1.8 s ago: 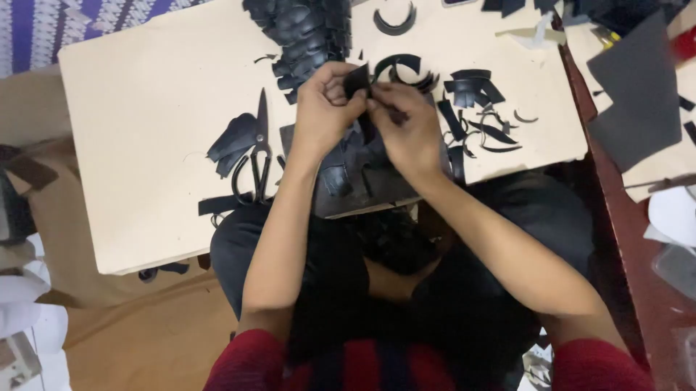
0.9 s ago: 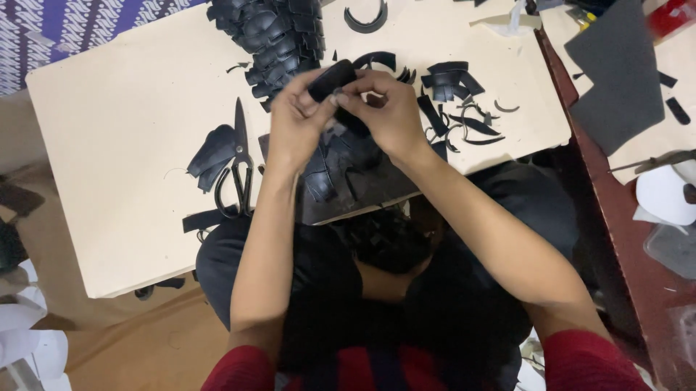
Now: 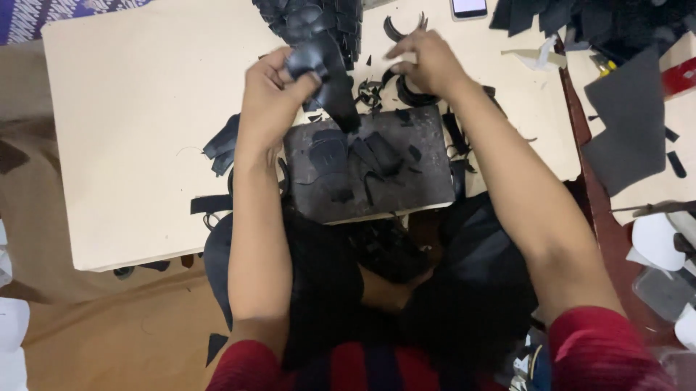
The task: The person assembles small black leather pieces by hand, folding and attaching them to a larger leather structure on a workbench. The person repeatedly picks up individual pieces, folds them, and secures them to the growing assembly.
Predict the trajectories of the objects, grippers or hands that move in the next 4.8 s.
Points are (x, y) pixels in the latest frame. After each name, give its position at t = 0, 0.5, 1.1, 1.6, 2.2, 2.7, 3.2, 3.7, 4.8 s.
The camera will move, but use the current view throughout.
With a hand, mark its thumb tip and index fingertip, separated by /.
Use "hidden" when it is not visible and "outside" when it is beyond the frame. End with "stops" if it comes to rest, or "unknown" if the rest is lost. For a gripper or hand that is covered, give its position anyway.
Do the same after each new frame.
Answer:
tapered black leather panel: (329, 83) (349, 97) (369, 113) (376, 127) (371, 101) (379, 94) (383, 85) (379, 87) (392, 105)
long curved black leather strip: (412, 29) (411, 15) (390, 110) (407, 134) (406, 107) (413, 92) (414, 85) (413, 88) (425, 97)
left hand: (317, 80)/(322, 59) (338, 87)/(342, 76) (364, 108)/(371, 89) (374, 120)/(381, 106) (367, 96)/(371, 88) (376, 93)/(379, 81) (382, 86)/(382, 77) (369, 80)/(373, 65) (396, 101)/(401, 82)
right hand: (390, 68)/(386, 58) (402, 13)/(415, 8) (397, 108)/(392, 99) (392, 122)/(400, 118) (400, 99)/(406, 94) (389, 85)/(392, 78) (398, 69)/(401, 58) (391, 78)/(387, 83) (399, 97)/(400, 94)

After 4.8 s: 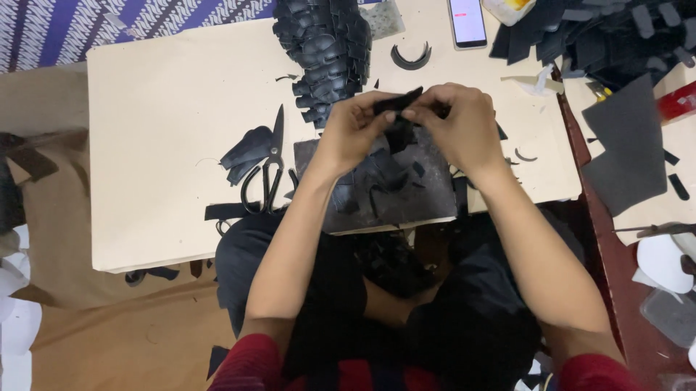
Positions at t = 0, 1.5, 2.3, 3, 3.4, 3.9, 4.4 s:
tapered black leather panel: (398, 117) (392, 109) (394, 113) (398, 109) (402, 116) (401, 103) (415, 89)
long curved black leather strip: (428, 110) (424, 105) (425, 107) (426, 105) (424, 110) (426, 87) (418, 73)
left hand: (402, 113)/(407, 96) (386, 96)/(386, 116) (386, 101)/(381, 88) (386, 102)/(388, 95) (395, 110)/(396, 114) (386, 98)/(388, 88) (370, 87)/(376, 82)
right hand: (404, 110)/(406, 107) (399, 96)/(404, 117) (407, 100)/(403, 100) (411, 98)/(412, 102) (419, 101)/(420, 108) (414, 93)/(410, 89) (432, 81)/(429, 85)

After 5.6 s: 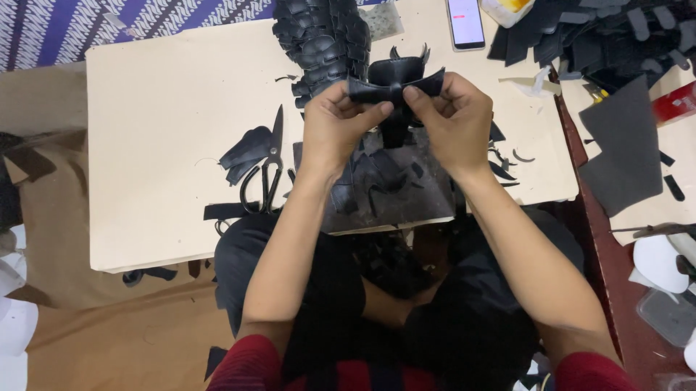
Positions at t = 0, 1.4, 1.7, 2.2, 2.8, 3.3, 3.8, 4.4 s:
tapered black leather panel: (396, 100) (387, 103) (391, 107) (395, 125) (413, 130) (415, 119) (409, 118) (408, 126)
long curved black leather strip: (397, 91) (387, 90) (390, 96) (393, 107) (413, 119) (415, 110) (404, 109) (409, 113)
left hand: (398, 109)/(381, 93) (369, 88)/(344, 95) (373, 97)/(354, 100) (392, 123)/(381, 95) (387, 112)/(376, 124) (388, 101)/(394, 119) (411, 130)/(398, 111) (401, 110)/(379, 131)
right hand: (410, 92)/(416, 97) (419, 90)/(437, 98) (420, 88)/(437, 94) (403, 113)/(411, 91) (428, 115)/(425, 104) (431, 108)/(457, 121) (427, 100)/(427, 93) (420, 115)/(426, 96)

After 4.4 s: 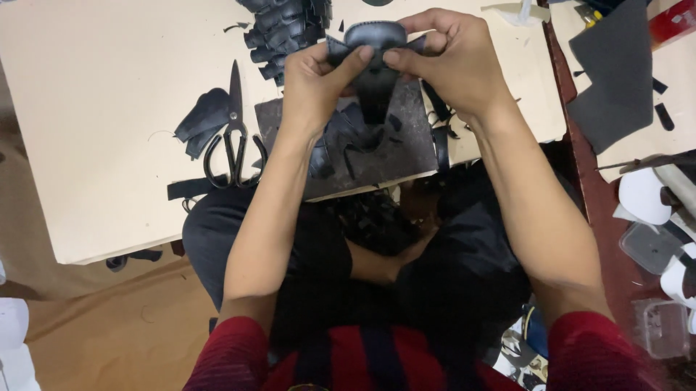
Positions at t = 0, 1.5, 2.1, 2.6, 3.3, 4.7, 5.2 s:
tapered black leather panel: (375, 71) (348, 56) (352, 50) (355, 59) (357, 60) (330, 32) (349, 39)
long curved black leather strip: (375, 55) (344, 44) (345, 37) (351, 45) (352, 37) (322, 17) (344, 28)
narrow black leather strip: (437, 103) (432, 87) (429, 79) (428, 100) (428, 100) (428, 100) hidden
short black leather strip: hidden hidden hidden (436, 62) (391, 56) (370, 53) (385, 54)
left hand: (365, 52)/(342, 80) (347, 60)/(342, 49) (345, 62)/(341, 47) (347, 78)/(347, 52) (336, 47)/(344, 46) (333, 39)/(324, 30) (342, 52)/(340, 51)
right hand: (388, 56)/(394, 32) (431, 95)/(441, 97) (438, 83)/(433, 73) (431, 64)/(430, 70) (387, 35)/(398, 45) (350, 45)/(353, 33) (356, 55)/(364, 51)

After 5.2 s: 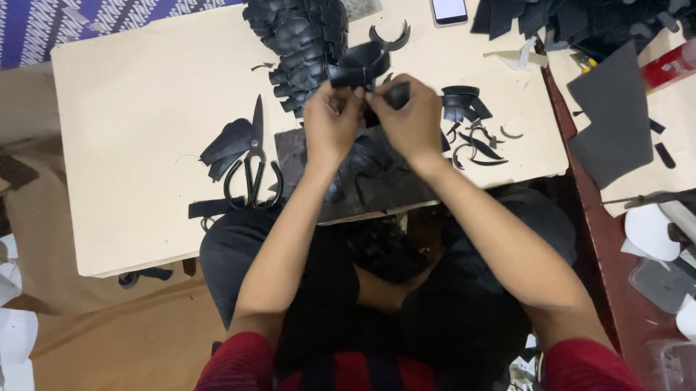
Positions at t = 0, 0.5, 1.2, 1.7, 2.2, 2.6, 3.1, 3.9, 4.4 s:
long curved black leather strip: (360, 73) (360, 72) (352, 62) (355, 66) (362, 74) (363, 67) (363, 69) (369, 63) (375, 58)
left hand: (357, 93)/(355, 92) (355, 99)/(354, 92) (359, 94)/(353, 86) (362, 89)/(361, 89) (360, 93)/(363, 92) (374, 92)/(374, 85) (368, 88)/(375, 66) (367, 89)/(358, 69) (363, 91)/(363, 87)
right hand: (370, 96)/(377, 92) (375, 101)/(367, 103) (383, 96)/(380, 93) (377, 83)/(376, 76) (378, 88)/(374, 87) (379, 75)/(384, 72) (372, 90)/(375, 90) (371, 93)/(382, 80) (384, 96)/(405, 73)

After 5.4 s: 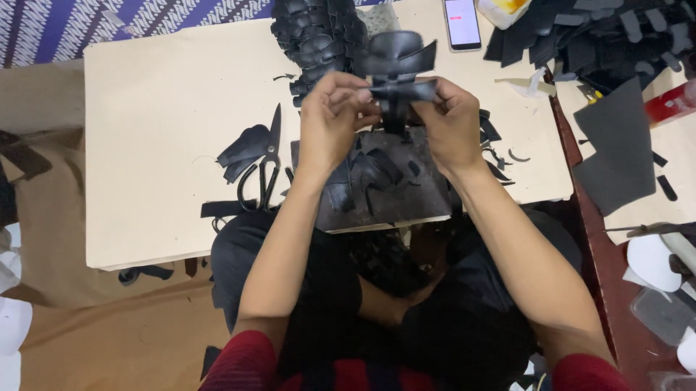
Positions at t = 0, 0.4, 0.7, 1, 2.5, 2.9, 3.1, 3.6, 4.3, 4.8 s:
tapered black leather panel: (395, 80) (386, 90) (383, 90) (381, 98) (394, 93) (392, 88) (388, 81) (381, 76) stops
long curved black leather strip: (398, 64) (383, 76) (382, 75) (378, 84) (394, 77) (387, 73) (381, 68) (374, 68) stops
short black leather strip: (402, 91) (387, 99) (383, 101) (381, 108) (396, 99) (393, 95) (387, 90) (382, 90) (379, 97) (380, 91)
short black leather strip: hidden hidden hidden hidden (474, 115) (462, 117) (479, 71) (415, 123) (422, 117) (420, 118)
left hand: (366, 93)/(366, 92) (377, 95)/(372, 103) (373, 89)/(367, 97) (362, 84)/(369, 92) (375, 96)/(372, 101) (389, 116)/(378, 95) (386, 108)/(384, 94) (394, 107)/(382, 95) (398, 109)/(391, 104) (391, 107)/(385, 99)
right hand: (408, 90)/(407, 88) (401, 101)/(397, 99) (398, 102)/(409, 107) (403, 105)/(420, 112) (493, 108)/(501, 103) (455, 125)/(461, 122) (473, 77)/(482, 75) (394, 113)/(400, 102) (389, 113)/(395, 107) (394, 108)/(405, 95)

